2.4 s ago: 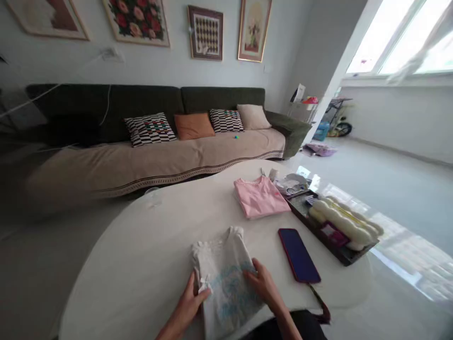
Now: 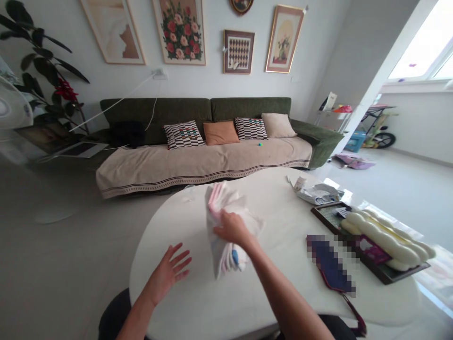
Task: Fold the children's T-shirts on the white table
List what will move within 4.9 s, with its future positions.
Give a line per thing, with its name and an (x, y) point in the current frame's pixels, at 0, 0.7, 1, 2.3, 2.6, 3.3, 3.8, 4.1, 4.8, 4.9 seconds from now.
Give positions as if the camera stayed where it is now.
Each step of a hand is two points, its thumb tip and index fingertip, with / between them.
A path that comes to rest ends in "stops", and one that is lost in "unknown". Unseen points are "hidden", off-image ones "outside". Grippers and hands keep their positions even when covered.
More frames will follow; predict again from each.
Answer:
stack of folded pink and white T-shirts: (231, 230) (168, 264) (171, 264) (167, 260) stops
white T-shirt with blue and yellow cartoon print: hidden (175, 255) (179, 255) (242, 271) (261, 183) (253, 249) (252, 250) (257, 248) stops
left hand: (174, 246)/(184, 245) (145, 271)/(148, 263) (175, 233)/(181, 227) (189, 179)/(187, 182) (198, 173)/(199, 172) (234, 269)/(234, 269) unknown
right hand: (217, 232)/(220, 221) (199, 270)/(195, 259) (198, 290)/(193, 275) (308, 186)/(308, 182) (341, 181)/(333, 176) (304, 283)/(299, 277) (276, 264)/(275, 251) (290, 215)/(292, 219) (291, 206)/(293, 213) (290, 207)/(293, 213)

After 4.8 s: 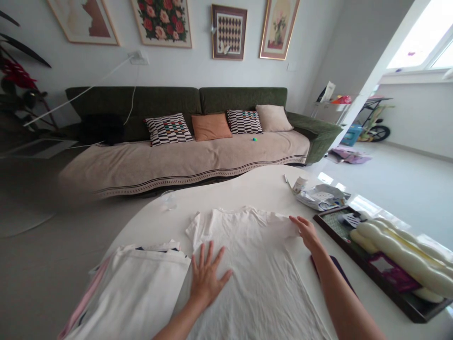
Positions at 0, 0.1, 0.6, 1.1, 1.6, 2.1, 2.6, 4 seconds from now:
white T-shirt with blue and yellow cartoon print: (248, 271) (247, 271) (243, 272) (240, 270) (243, 270) (246, 278) (244, 277) (247, 290)
right hand: (291, 217)/(294, 226) (290, 219)/(293, 225) (255, 224)/(256, 214) (245, 221)/(252, 213) (208, 229)/(213, 215) (265, 284)/(269, 264) (293, 311)/(294, 286) outside

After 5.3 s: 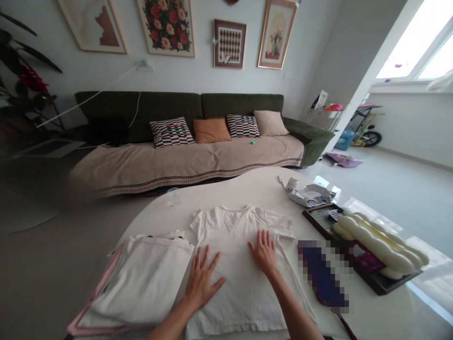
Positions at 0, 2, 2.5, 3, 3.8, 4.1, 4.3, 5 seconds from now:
white T-shirt with blue and yellow cartoon print: (241, 266) (246, 261) (243, 263) (248, 269) (259, 266) (259, 268) (259, 266) (251, 271)
right hand: (251, 244)/(260, 232) (223, 314)/(214, 313) outside/(196, 333) (207, 333)/(210, 317) (253, 316)/(251, 313) (262, 327)/(258, 325) (239, 318)/(234, 292) outside/(209, 299)

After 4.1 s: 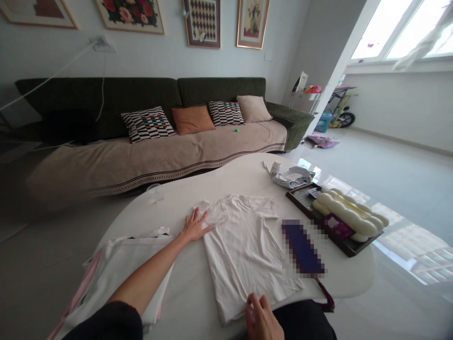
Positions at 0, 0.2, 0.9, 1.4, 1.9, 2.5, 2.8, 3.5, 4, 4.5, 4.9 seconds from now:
white T-shirt with blue and yellow cartoon print: (246, 252) (245, 251) (237, 257) (237, 257) (235, 254) (223, 261) (225, 260) (219, 257) (218, 261) (220, 265) (218, 266)
left hand: (213, 227)/(207, 212) (215, 230)/(207, 211) (218, 238)/(216, 222) (216, 238)/(216, 223) (216, 239)/(215, 223) (216, 239)/(215, 229) (217, 243)/(214, 228) outside/(222, 318) outside/(213, 329) (191, 338)/(204, 333) (216, 304)/(222, 292)
right hand: (250, 306)/(246, 305) (227, 303)/(221, 280) (194, 334)/(197, 291) (271, 213)/(275, 212) (261, 204)/(263, 206) (225, 223)/(224, 217) (272, 280)/(271, 276) outside/(229, 296) (243, 318)/(237, 314) (260, 325)/(249, 318) (252, 327)/(241, 323)

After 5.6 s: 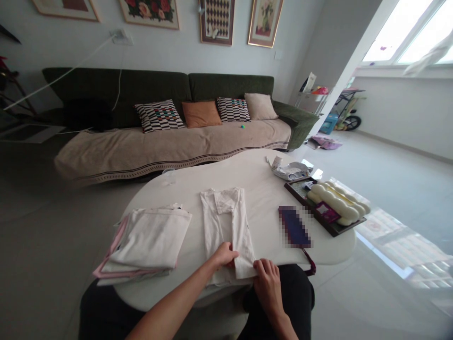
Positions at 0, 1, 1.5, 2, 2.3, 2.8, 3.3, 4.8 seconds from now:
left hand: (236, 253)/(236, 251) (224, 211)/(220, 201) (216, 193)/(217, 194) (229, 199)/(229, 193) (239, 211)/(239, 200) (223, 294)/(232, 255) (203, 295)/(224, 276) (212, 213)/(214, 214)
right hand: (261, 278)/(253, 269) (232, 229)/(234, 215) (232, 229)/(235, 214) (231, 229)/(235, 214) (230, 238)/(235, 219) (258, 284)/(242, 266) (253, 286)/(239, 275) (245, 214)/(244, 217)

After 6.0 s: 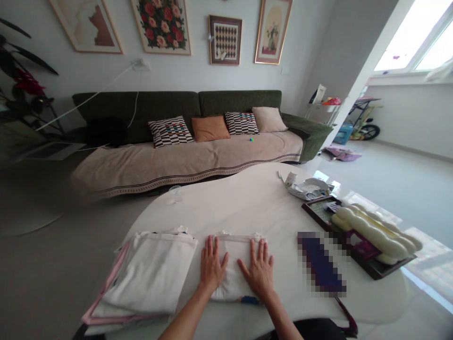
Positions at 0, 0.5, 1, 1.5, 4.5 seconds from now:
white T-shirt with blue and yellow cartoon print: (236, 268) (238, 285) (244, 268) (248, 281) (268, 194)
left hand: (226, 255)/(217, 239) (214, 249)/(215, 244) (214, 289)/(226, 278) (223, 260)/(230, 249) unknown
right hand: (240, 260)/(253, 242) (257, 246)/(259, 246) (290, 268)/(282, 260) (219, 305)/(214, 289) (239, 227)/(241, 217)

